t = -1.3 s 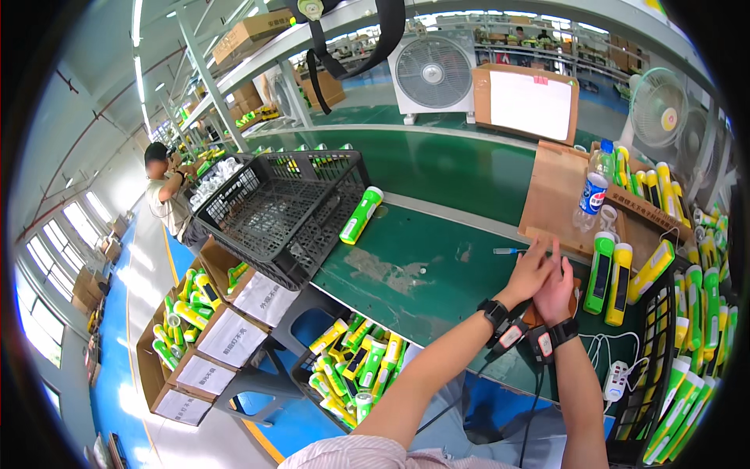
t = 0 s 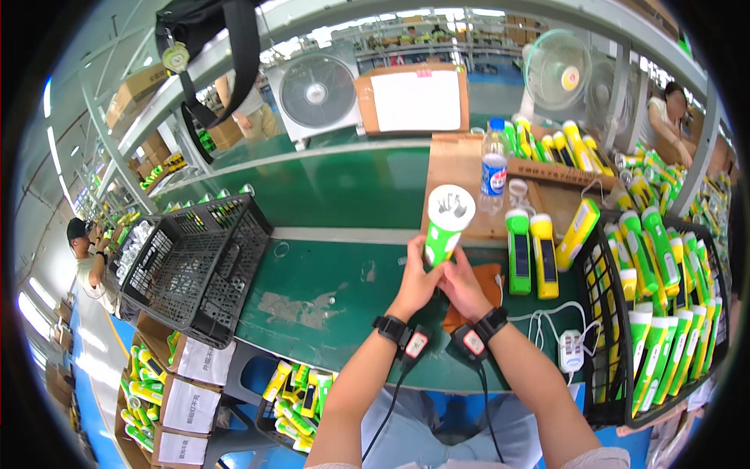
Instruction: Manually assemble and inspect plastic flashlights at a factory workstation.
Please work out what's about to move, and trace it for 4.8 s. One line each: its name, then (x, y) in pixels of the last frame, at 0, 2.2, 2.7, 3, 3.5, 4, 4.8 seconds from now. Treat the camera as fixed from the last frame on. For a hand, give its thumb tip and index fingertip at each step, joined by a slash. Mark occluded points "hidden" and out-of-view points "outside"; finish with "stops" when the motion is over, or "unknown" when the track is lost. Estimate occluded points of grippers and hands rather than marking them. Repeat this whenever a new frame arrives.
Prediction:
yellow flashlight with green back: (444, 230) (411, 267) (424, 276) stops
green flashlight with solar panel: (518, 252) (518, 238) (488, 261) (484, 273) (476, 277) (478, 264) (475, 264)
left hand: (442, 263)/(427, 233) (432, 259)/(416, 246) (441, 262)/(426, 252) (448, 267)/(433, 253) (450, 275)/(434, 254) stops
right hand: (447, 263)/(441, 242) (509, 247)/(524, 224) (475, 263)/(488, 241) (460, 276)/(472, 255) (456, 280)/(463, 263) (457, 272)/(470, 246) (453, 272)/(468, 246)

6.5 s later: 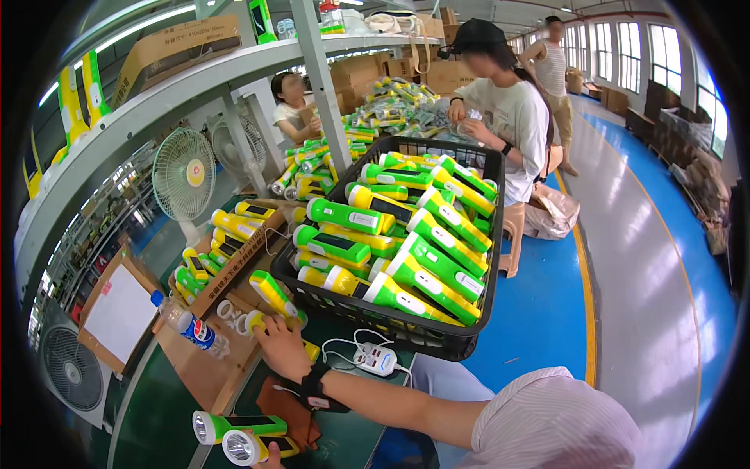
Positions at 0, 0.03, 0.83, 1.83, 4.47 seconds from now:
yellow flashlight with green back: (260, 448) (260, 447) (275, 425) (252, 435) outside
green flashlight with solar panel: (240, 427) (240, 426) (249, 380) (259, 403) outside
yellow flashlight with solar panel: (281, 337) (282, 336) (235, 400) (215, 386) hidden
left hand: (273, 439)/(236, 426) (273, 438)/(235, 426) (300, 432)/(262, 412) (247, 430)/(223, 411) outside
right hand: (265, 353)/(249, 329) (271, 349)/(255, 325) (272, 405)/(254, 388) (260, 373)/(250, 368) (352, 356)/(299, 386)

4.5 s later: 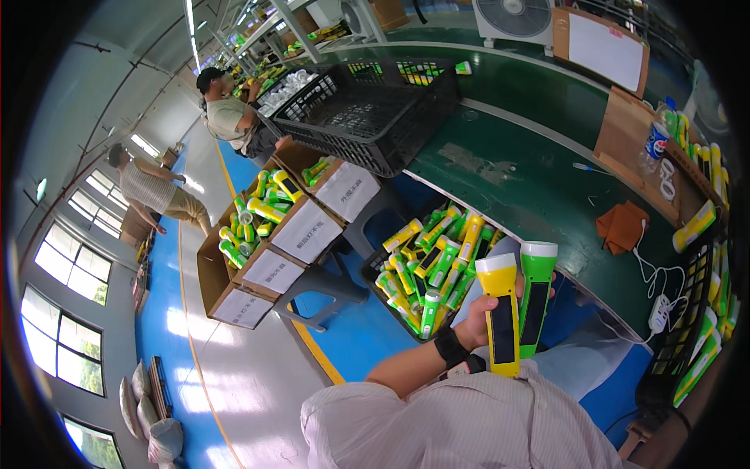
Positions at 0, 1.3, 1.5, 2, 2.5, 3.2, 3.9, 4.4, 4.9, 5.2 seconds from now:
yellow flashlight with green back: (502, 317) (428, 134) (427, 136) (435, 136) (548, 168) (534, 189) (530, 185) (526, 186) (519, 183) (520, 178)
green flashlight with solar panel: (534, 299) (451, 136) (448, 137) (449, 150) (515, 140) (506, 152) (501, 148) (497, 147) (491, 144) (495, 140)
left hand: (500, 300)/(517, 298) (468, 140)/(445, 123) (462, 136)/(440, 120) (457, 162)/(443, 141) (542, 174)/(539, 149) (531, 163)/(527, 170) (532, 167)/(523, 170) (537, 184)/(520, 168) (533, 189)/(509, 151) (539, 185)/(509, 142)

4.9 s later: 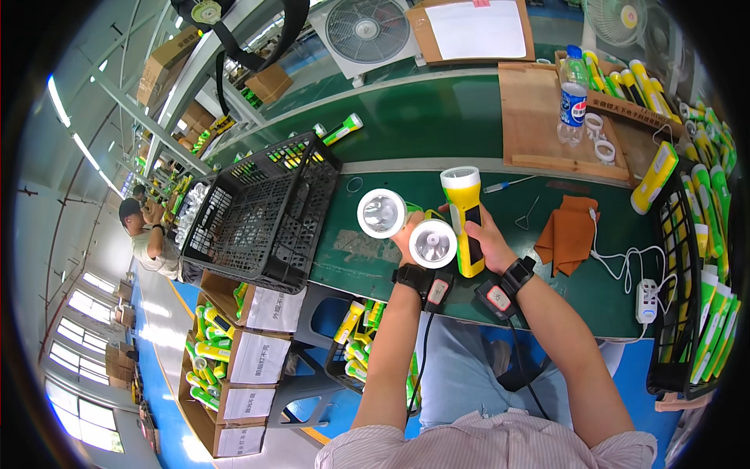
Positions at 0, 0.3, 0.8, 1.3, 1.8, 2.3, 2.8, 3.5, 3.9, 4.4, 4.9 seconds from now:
yellow flashlight with green back: (432, 242) (429, 242) (438, 248) (436, 247) (438, 249) (459, 255) (455, 252) (326, 195) (332, 218) (325, 223) (325, 223)
green flashlight with solar panel: (386, 213) (384, 213) (393, 220) (390, 219) (391, 222) (421, 230) (416, 228) (357, 207) (350, 226) (341, 227) (341, 227)
yellow flashlight with solar panel: (465, 220) (468, 220) (468, 220) (467, 220) (468, 220) (469, 211) (467, 211) (468, 218) (470, 219) (472, 200) (470, 220)
left hand: (451, 239)/(408, 212) (454, 240)/(401, 205) (438, 221)/(434, 222) (454, 230)/(434, 226) (457, 230)/(433, 229) (436, 224)/(417, 219) (428, 223)/(403, 208) (370, 196)/(341, 186) (367, 221)/(339, 204) (468, 238)/(461, 197) (459, 224)/(457, 202)
right hand: (463, 223)/(453, 198) (464, 222)/(455, 197) (463, 221)/(457, 199) (463, 220)/(456, 200) (464, 219)/(456, 201) (467, 219)/(457, 202) (465, 219)/(456, 201) (464, 213)/(457, 200) (475, 204)/(461, 200) (465, 212)/(476, 182) (449, 229)/(465, 203)

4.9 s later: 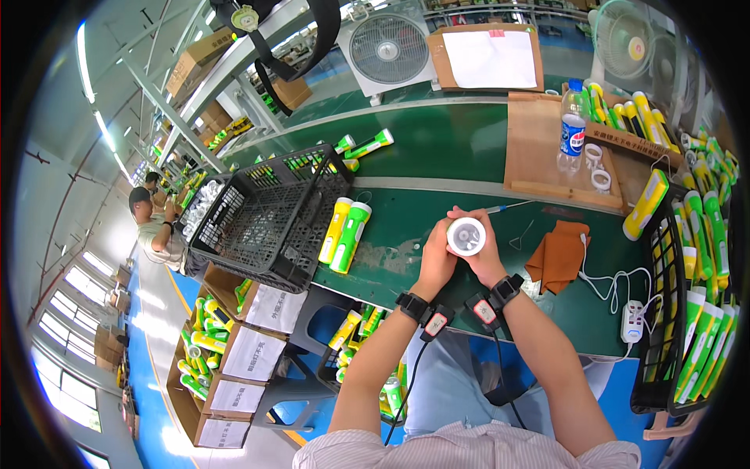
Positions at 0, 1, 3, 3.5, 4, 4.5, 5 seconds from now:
yellow flashlight with solar panel: (466, 238) (364, 234) (358, 244) stops
green and yellow flashlight: hidden hidden (536, 217) (521, 230) (526, 241) (527, 236) (500, 216)
left hand: (456, 242)/(456, 220) (376, 241)/(359, 218) (528, 199)/(535, 194) (518, 208)/(525, 209) (527, 216)/(528, 222) (530, 209)/(528, 209) (487, 188)/(490, 180)
right hand: (446, 244)/(462, 221) (457, 230)/(453, 225) (533, 237)/(548, 210) (534, 244)/(540, 224) (526, 269)/(532, 250) (526, 277)/(537, 256) (529, 283)/(545, 267)

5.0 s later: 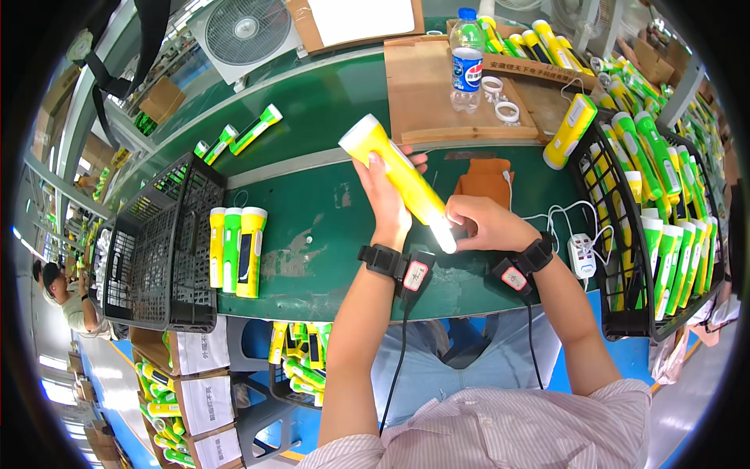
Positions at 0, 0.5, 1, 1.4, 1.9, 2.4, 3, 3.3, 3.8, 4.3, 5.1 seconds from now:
green and yellow flashlight: (397, 179) (437, 185) (450, 183) (452, 190) (458, 189) (459, 189) (427, 171) (423, 167) (454, 155) (473, 201) (274, 125)
white charging cable: (548, 218) (552, 214) (552, 203) (552, 204) (552, 204) (551, 203) (548, 216) stops
left hand: (373, 150)/(376, 140) (446, 166)/(436, 154) (459, 181)/(436, 146) (474, 195)/(444, 153) (473, 194)/(456, 160) (476, 200)/(451, 157) (410, 164)/(438, 165) (418, 159)/(428, 147) (463, 185)/(450, 146) (467, 212)/(465, 170) (283, 152)/(275, 112)
right hand: (453, 246)/(467, 224) (506, 183)/(515, 177) (481, 177)/(479, 164) (483, 179)/(481, 168) (485, 169)/(483, 163) (486, 173)/(484, 167) (458, 209)/(474, 197) (446, 223)/(456, 165) (449, 204)/(452, 174) (457, 200)/(461, 167) (699, 304)/(721, 286)

